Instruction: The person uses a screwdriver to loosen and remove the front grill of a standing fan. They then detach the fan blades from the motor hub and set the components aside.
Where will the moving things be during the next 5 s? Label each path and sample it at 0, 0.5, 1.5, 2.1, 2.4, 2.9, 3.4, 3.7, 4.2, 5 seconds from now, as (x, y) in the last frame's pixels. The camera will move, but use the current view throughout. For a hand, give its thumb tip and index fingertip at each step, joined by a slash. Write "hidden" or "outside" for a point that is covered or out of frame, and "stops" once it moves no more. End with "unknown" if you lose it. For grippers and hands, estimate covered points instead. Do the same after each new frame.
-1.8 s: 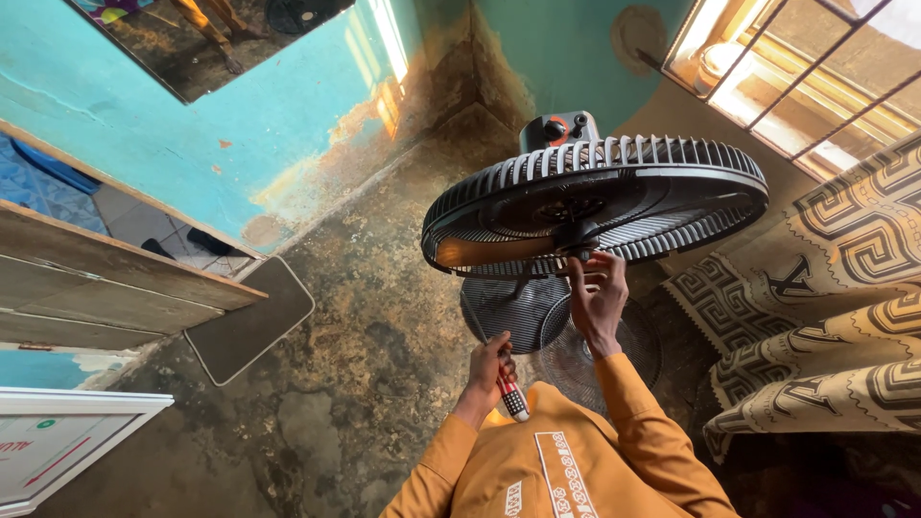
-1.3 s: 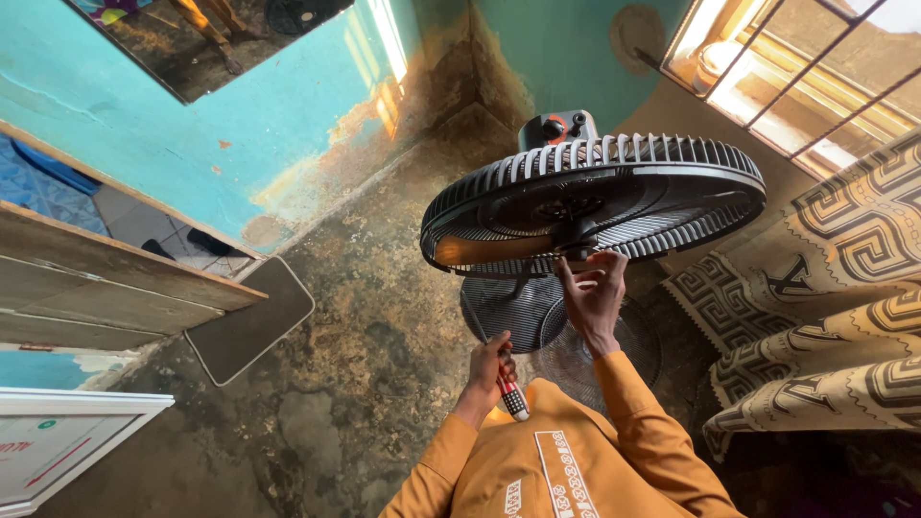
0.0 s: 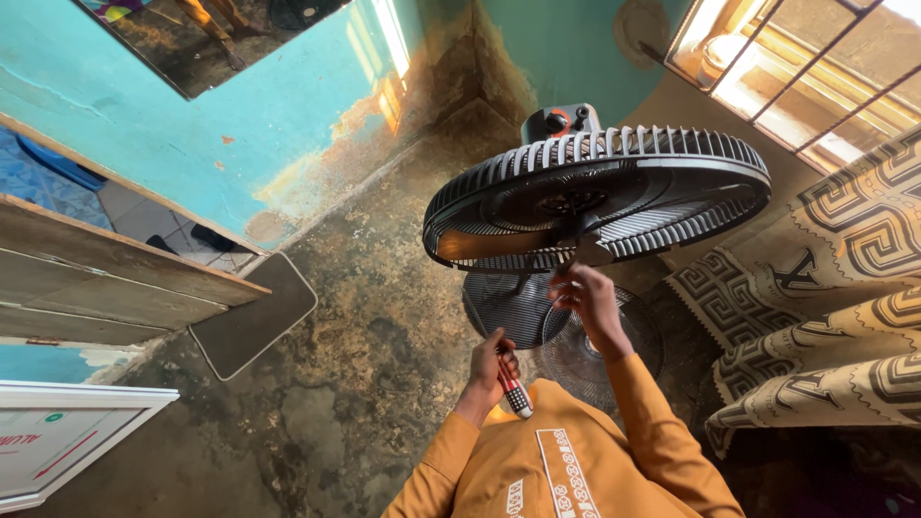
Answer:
red-handled screwdriver: (508, 381) (522, 360) (682, 368) (673, 297) (663, 294) (621, 277) (621, 312) (631, 313) (620, 292) (639, 269)
left hand: (500, 326)/(508, 344) (507, 335)/(531, 347) (588, 249)/(562, 219) (585, 235)/(572, 209) (559, 245)/(549, 242) (518, 273)/(517, 273) (509, 272)/(495, 246) (553, 297)/(537, 265) (573, 251)/(549, 209) (582, 254)/(571, 229)
right hand: (577, 267)/(559, 278) (532, 376)/(547, 372) (655, 345)/(641, 351) (657, 273)/(655, 259) (654, 268)/(654, 254) (598, 270)/(624, 221) (601, 307)/(595, 284) (612, 304)/(606, 284) (598, 277)/(597, 263) (624, 243)/(629, 228)

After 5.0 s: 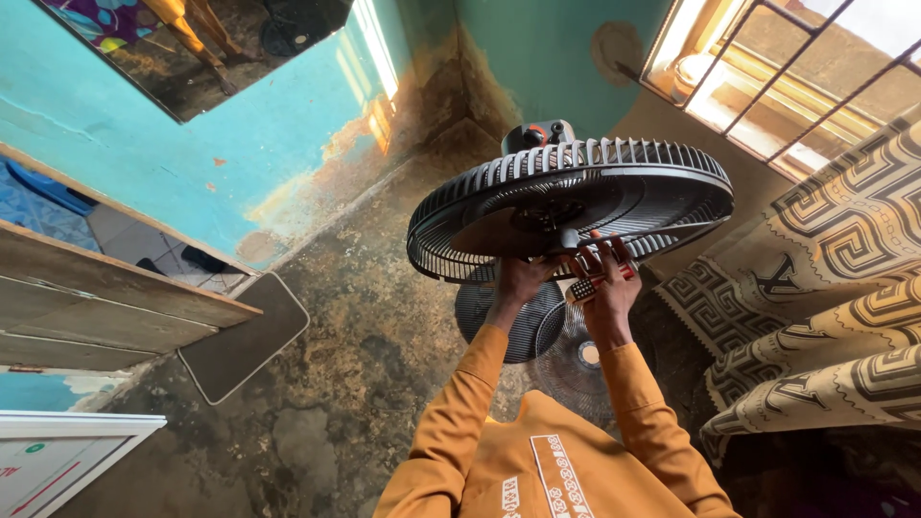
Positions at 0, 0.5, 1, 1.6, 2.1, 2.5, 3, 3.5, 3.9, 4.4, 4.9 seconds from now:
red-handled screwdriver: (622, 273) (635, 270) (621, 271) (568, 286) (646, 271) (538, 313) (517, 370) (489, 394) (485, 400) (483, 399) (472, 405)
left hand: (567, 259)/(555, 236) (562, 251)/(539, 230) (545, 240)/(548, 252) (481, 180)/(471, 165) (611, 157)/(570, 143) (571, 118)/(564, 128) (510, 336)/(511, 344) (472, 347)/(478, 365) (484, 354)/(487, 364) (477, 364)/(483, 370) (466, 367)/(467, 373)
right hand: (606, 248)/(611, 233) (619, 249)/(633, 233) (601, 249)/(603, 238) (546, 279)/(538, 270) (653, 254)/(656, 211) (531, 295)/(528, 259) (519, 374)/(515, 332) (633, 255)/(639, 227) (497, 298)/(509, 240) (610, 266)/(627, 219) (560, 293)/(568, 266)

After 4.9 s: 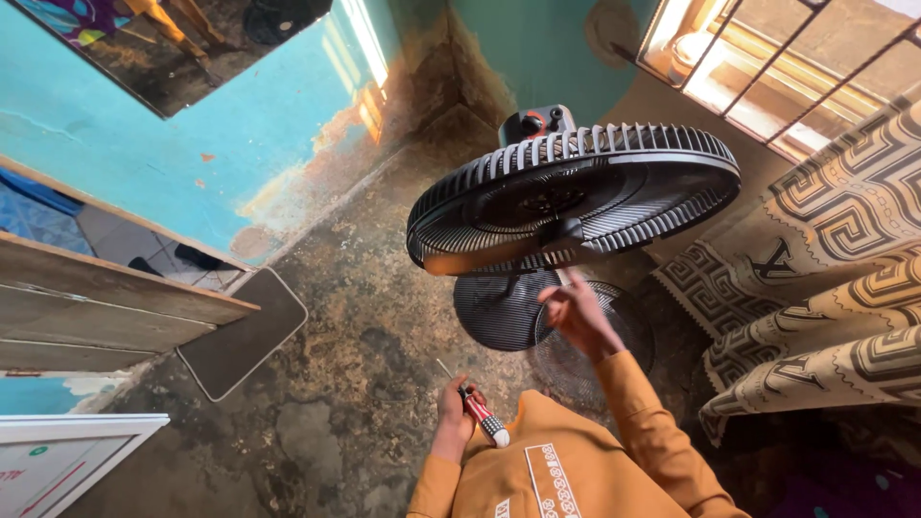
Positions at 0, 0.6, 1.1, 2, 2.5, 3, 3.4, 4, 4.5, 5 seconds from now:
right hand: (556, 287)/(563, 258) (521, 302)/(535, 255) (537, 287)/(533, 239) (604, 248)/(603, 216) (571, 269)/(570, 262) (588, 237)/(537, 255) (590, 240)/(565, 251) (590, 256)/(582, 229) (599, 264)/(542, 269) (626, 251)/(592, 237)

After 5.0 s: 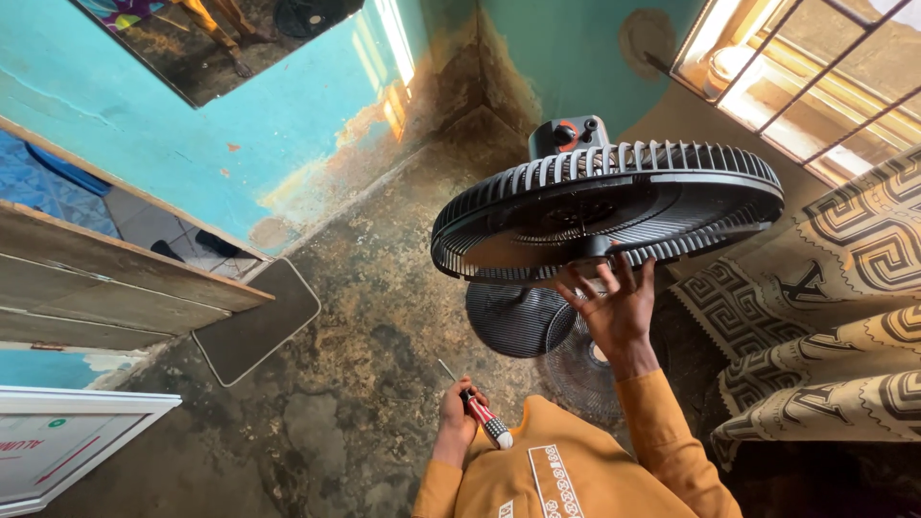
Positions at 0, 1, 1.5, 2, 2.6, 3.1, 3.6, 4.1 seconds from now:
right hand: (654, 264)/(618, 247) (638, 284)/(597, 276) (635, 261)/(580, 255) (635, 285)/(595, 286) (653, 256)/(608, 240) (621, 297)/(580, 303) (611, 240)/(587, 242) (551, 264)/(559, 243)

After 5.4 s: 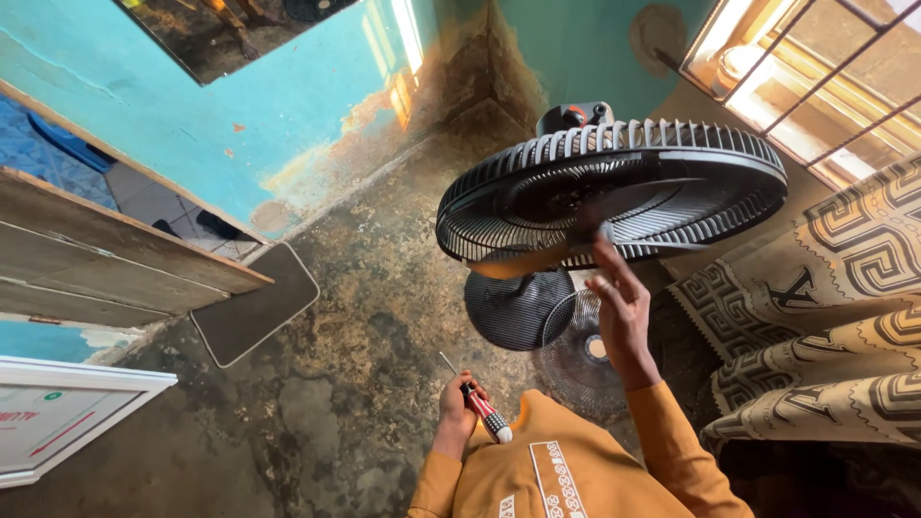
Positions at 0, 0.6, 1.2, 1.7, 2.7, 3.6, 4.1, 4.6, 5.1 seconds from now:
translucent orange fan blade assembly: (594, 236) (592, 246) (593, 248) (598, 244) (596, 248) (596, 251) (590, 252) (595, 255) (594, 259)
right hand: (597, 281)/(599, 245) (607, 286)/(584, 274) (575, 293)/(559, 275) (621, 283)/(599, 274) (605, 290)/(567, 289) (650, 276)/(625, 261) (538, 283)/(537, 243) (601, 291)/(595, 268) (614, 305)/(569, 304)

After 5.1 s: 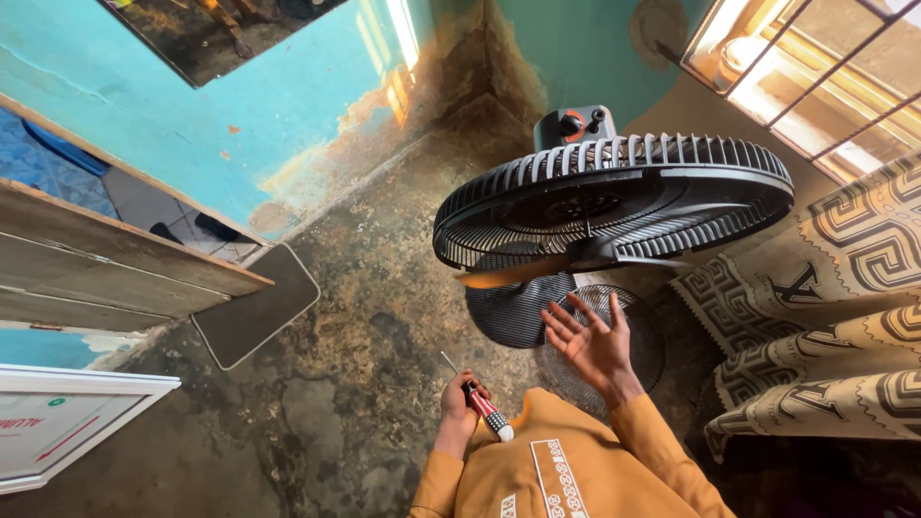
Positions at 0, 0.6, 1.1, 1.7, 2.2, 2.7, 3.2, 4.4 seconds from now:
translucent orange fan blade assembly: (593, 252) (591, 247) (606, 231) (601, 239) (595, 242) (594, 251) (598, 251) (591, 254)
right hand: (614, 298)/(569, 297) (640, 276)/(603, 270) (663, 266)/(660, 231) (594, 269)/(590, 263) (581, 309)/(573, 263) (580, 300)/(560, 283) (622, 275)/(573, 279) (561, 258)/(594, 242)

